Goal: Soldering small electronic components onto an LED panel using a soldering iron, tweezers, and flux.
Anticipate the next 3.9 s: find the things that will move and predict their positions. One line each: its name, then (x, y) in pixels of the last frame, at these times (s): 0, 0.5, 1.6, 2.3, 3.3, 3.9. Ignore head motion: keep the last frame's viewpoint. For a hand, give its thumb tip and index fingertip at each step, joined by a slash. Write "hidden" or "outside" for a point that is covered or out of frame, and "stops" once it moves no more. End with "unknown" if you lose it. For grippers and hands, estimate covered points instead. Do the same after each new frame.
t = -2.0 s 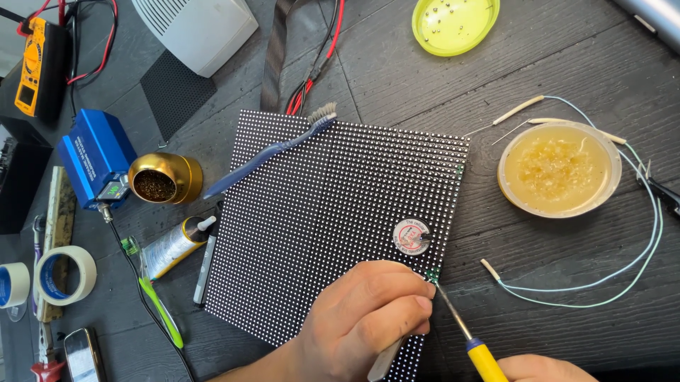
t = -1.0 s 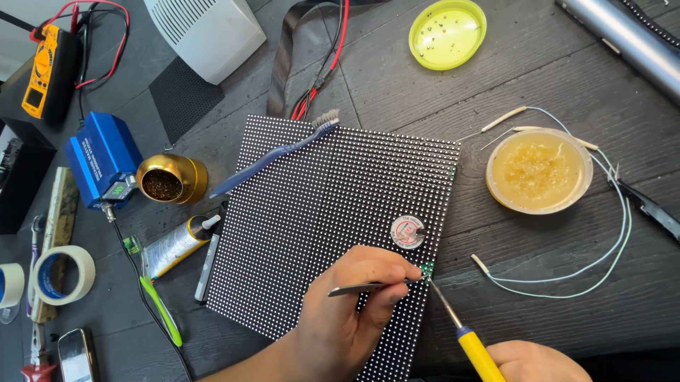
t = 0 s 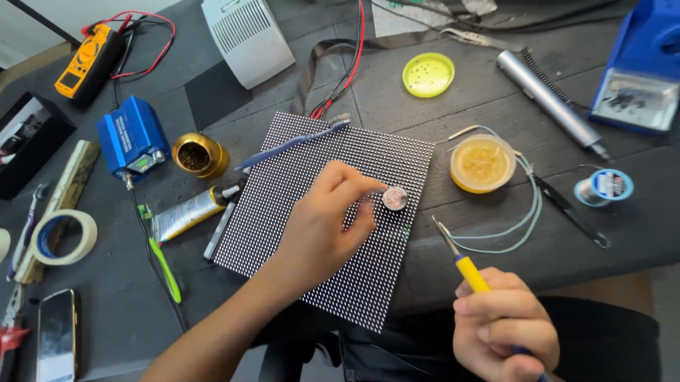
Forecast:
yellow and blue soldering iron: (475, 279) (571, 340) (570, 339) (566, 334) (471, 349) (351, 299)
silver curved tweezers: (367, 197) (379, 226) (379, 234) (381, 234) (343, 202) (343, 202)
small round white desoldering wick spool: (395, 198) (403, 205) (399, 216) (397, 222) stops
left hand: (370, 205)/(383, 188) (397, 237)/(391, 224) (402, 250)/(376, 234) (407, 261)/(376, 231) outside (337, 351)/(329, 340)
right hand: (541, 372)/(490, 332) outside outside outside outside/(472, 326) (579, 194)/(602, 165)

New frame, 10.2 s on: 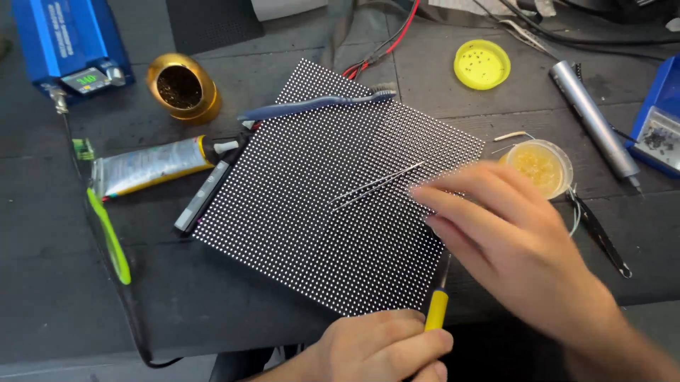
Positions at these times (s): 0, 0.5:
left hand: (442, 363)/(444, 337) (440, 359)/(439, 359)
right hand: (434, 218)/(419, 195) (387, 184)/(390, 182)

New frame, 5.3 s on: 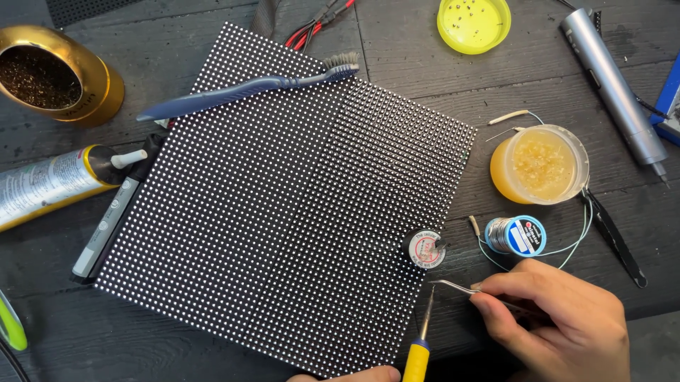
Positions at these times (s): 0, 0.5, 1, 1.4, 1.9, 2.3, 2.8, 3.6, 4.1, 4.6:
yellow and blue soldering iron: hidden hidden (407, 367) (411, 376) (412, 375) (411, 374) (409, 370) (402, 377) outside hidden
silver curved tweezers: (483, 296) (483, 296) (489, 305) (492, 306) (492, 306) (491, 306) (492, 306) (492, 306) (506, 297) (572, 311)
right hand: (473, 300)/(478, 293) (473, 300)/(478, 293) (478, 303)/(481, 304) (480, 305)/(482, 308) (481, 306)/(483, 309) (480, 306)/(484, 308) (479, 305)/(484, 307) (480, 305)/(484, 306) (518, 305)/(510, 295) (569, 326)/(580, 302)

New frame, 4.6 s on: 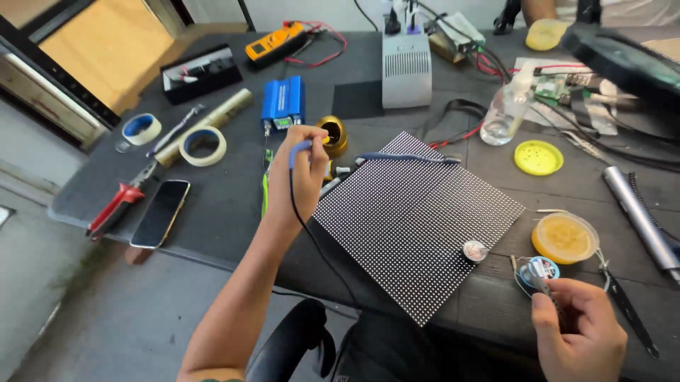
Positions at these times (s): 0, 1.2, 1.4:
yellow and blue soldering iron: (313, 142) (589, 345) outside
silver curved tweezers: (544, 289) (568, 358) (574, 374)
left hand: (318, 141)/(324, 140) (546, 374)/(594, 366) (510, 286)/(528, 256)
right hand: (541, 297)/(550, 285) (520, 370)/(532, 342) outside/(580, 362)

